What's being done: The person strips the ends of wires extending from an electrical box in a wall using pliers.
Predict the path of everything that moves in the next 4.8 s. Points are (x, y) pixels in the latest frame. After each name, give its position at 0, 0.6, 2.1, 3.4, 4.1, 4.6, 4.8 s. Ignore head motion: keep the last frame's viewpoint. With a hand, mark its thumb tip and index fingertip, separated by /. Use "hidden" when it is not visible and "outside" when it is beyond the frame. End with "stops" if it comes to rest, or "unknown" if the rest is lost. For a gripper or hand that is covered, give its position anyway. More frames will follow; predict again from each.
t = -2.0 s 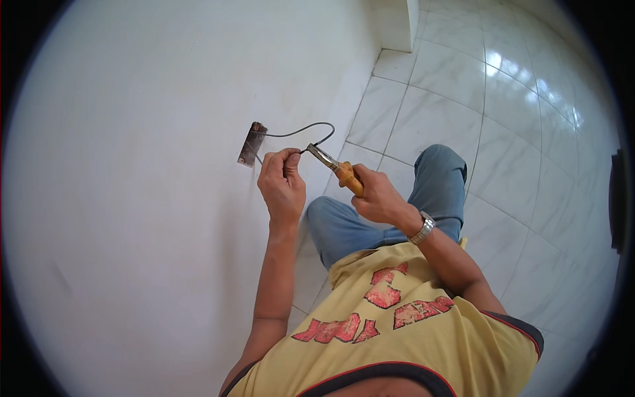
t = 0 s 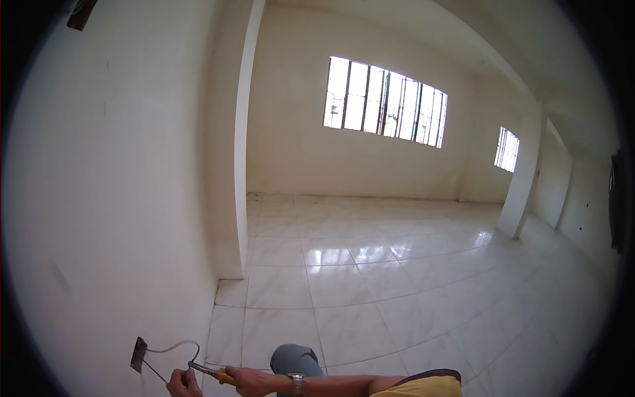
yellow-handled pliers: (217, 374) (215, 372) (210, 369) (205, 356) (213, 344) (212, 350) (218, 349)
black electrical wires: (188, 342) (190, 335) (187, 333) (184, 329) (180, 332) (177, 338) (164, 347)
left hand: (192, 373)/(188, 377) (187, 362)/(187, 371) (188, 362)/(191, 366) (172, 337)/(181, 349) (187, 341)/(185, 338) (166, 329)/(170, 339) (189, 338)/(194, 353)
right hand: (237, 363)/(225, 358) (232, 386)/(223, 377) (228, 383)/(220, 374) (218, 376)/(209, 367) (226, 364)/(218, 354) (229, 364)/(220, 357) (231, 369)/(218, 362)

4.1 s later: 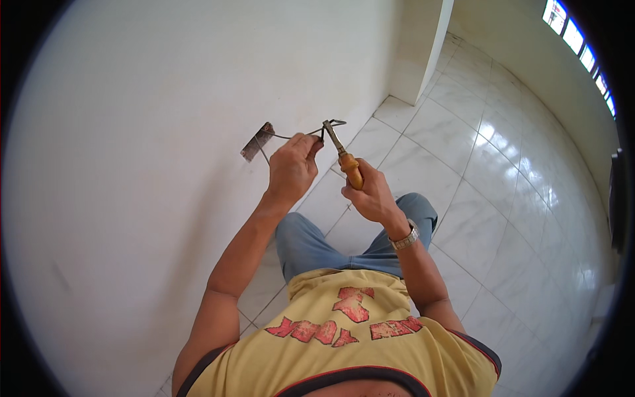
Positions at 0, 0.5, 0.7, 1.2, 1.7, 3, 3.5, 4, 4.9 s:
yellow-handled pliers: (346, 160) (341, 166) (349, 168) (345, 164) (334, 178) (327, 187) (343, 163) (348, 170) (340, 179)
black electrical wires: (314, 132) (307, 138) (285, 144) (306, 133) (272, 152) (306, 173) (316, 130) (318, 128) (269, 163)
left hand: (317, 145)/(317, 141) (298, 124)/(297, 137) (321, 142)/(319, 161) (311, 146)/(312, 147) (308, 149)/(310, 154) (300, 151)/(307, 164) (303, 152)/(306, 158) (312, 161)/(310, 167) (309, 154)/(314, 162)
right hand: (347, 189)/(346, 173) (351, 191)/(346, 177) (350, 197)/(340, 182) (352, 190)/(349, 174) (340, 201)/(331, 186) (334, 222)/(317, 204) (356, 180)/(349, 168) (359, 181)/(356, 168) (349, 205)/(331, 189)

